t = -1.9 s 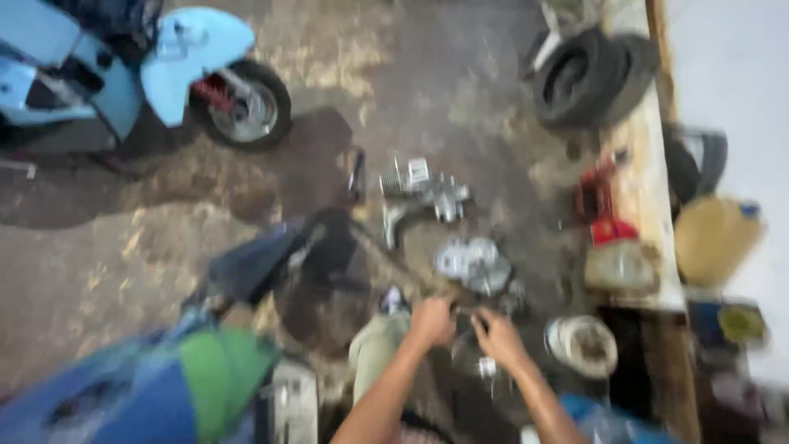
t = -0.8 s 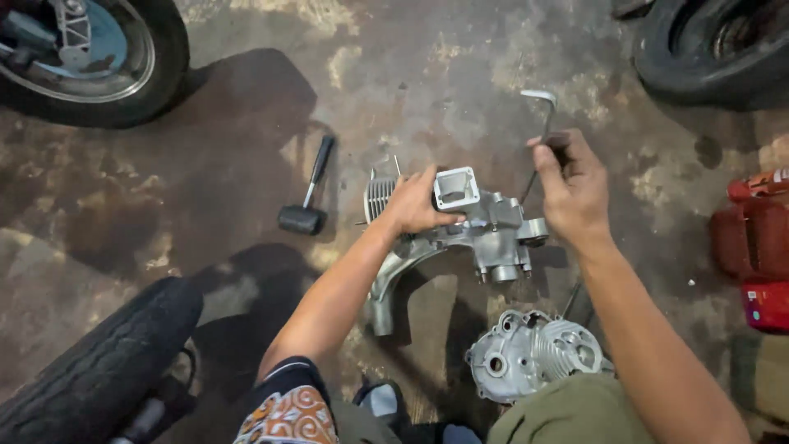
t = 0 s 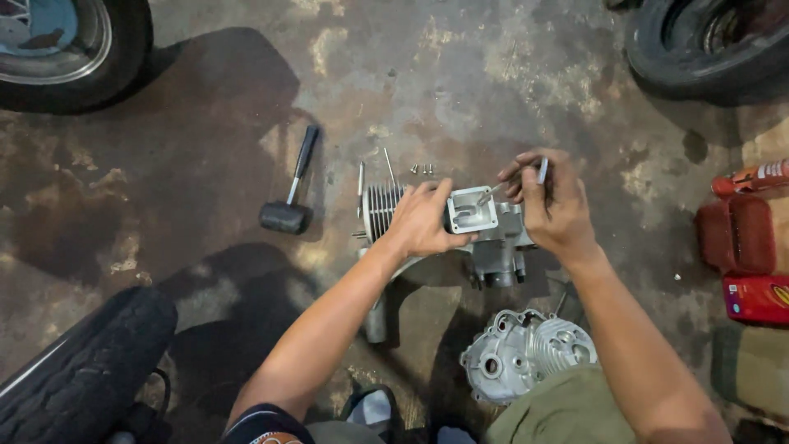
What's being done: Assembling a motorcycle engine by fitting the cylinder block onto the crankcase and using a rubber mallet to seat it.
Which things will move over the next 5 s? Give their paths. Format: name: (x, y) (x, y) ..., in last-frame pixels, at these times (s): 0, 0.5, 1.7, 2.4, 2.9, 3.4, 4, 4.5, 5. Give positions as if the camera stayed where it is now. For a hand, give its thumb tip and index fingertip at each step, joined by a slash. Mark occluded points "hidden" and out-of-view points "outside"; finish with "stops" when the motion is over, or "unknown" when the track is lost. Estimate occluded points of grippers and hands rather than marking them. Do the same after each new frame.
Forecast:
L-shaped metal socket wrench: (515, 178) (516, 192) (514, 206) (519, 209) (514, 208) (526, 200) (511, 203) (510, 209) (496, 227)
right hand: (527, 168)/(521, 160) (518, 187)/(512, 177) (504, 179)/(517, 176) (517, 199)/(552, 194) (512, 174)/(529, 152) (531, 180)/(556, 207) (506, 222)/(516, 186) (514, 219)/(509, 194) (497, 244)/(479, 211)

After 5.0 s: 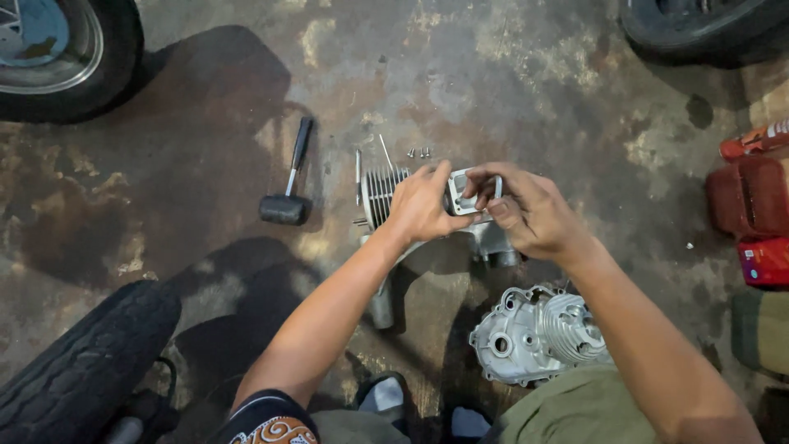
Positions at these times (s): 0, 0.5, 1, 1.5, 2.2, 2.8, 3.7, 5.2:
L-shaped metal socket wrench: (488, 186) (480, 187) (471, 187) (479, 182) (489, 175) (478, 198) (499, 159) hidden
silver crankcase with finned cylinder: (461, 218) (461, 219) (463, 222) (459, 222) (464, 224) (463, 224) (458, 206) (480, 155)
left hand: (471, 224)/(446, 184) (471, 222)/(443, 184) (473, 221)/(445, 184) (472, 224)/(448, 181) (473, 221)/(447, 182) (469, 222)/(446, 183) (462, 207)/(439, 162) unknown
right hand: (489, 202)/(470, 173) (470, 199)/(465, 182) (456, 181)/(464, 199) (470, 152)/(470, 195) (467, 182)/(495, 173) (455, 207)/(460, 193) (519, 134)/(513, 130) unknown

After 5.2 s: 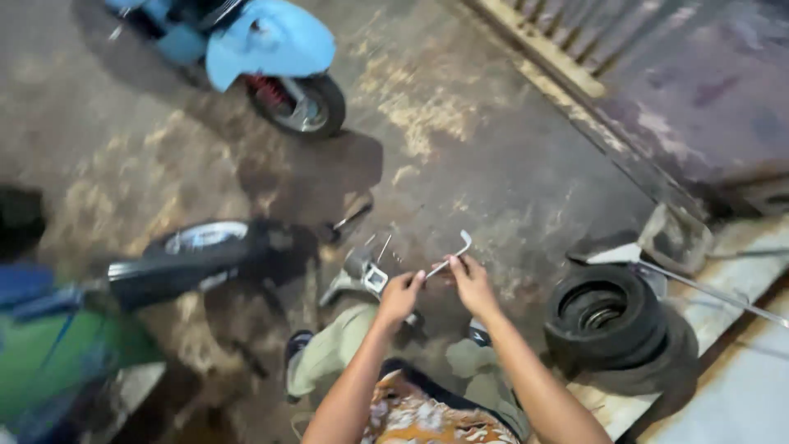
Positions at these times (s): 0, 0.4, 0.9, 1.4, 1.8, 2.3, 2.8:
L-shaped metal socket wrench: (449, 259) (446, 218) (371, 241) (357, 245) (352, 241) (371, 226) (381, 234)
left hand: (422, 273)/(424, 286) (436, 250)/(448, 262) (384, 260)/(391, 259) (398, 275)/(398, 276) (385, 274)/(370, 286) (384, 276)/(368, 287) (394, 281)/(377, 290)
right hand: (450, 255)/(442, 258) (438, 221)/(435, 233) (355, 245)/(367, 247) (356, 251)/(355, 246) (353, 244)/(346, 242) (367, 230)/(366, 226) (366, 242)/(364, 239)

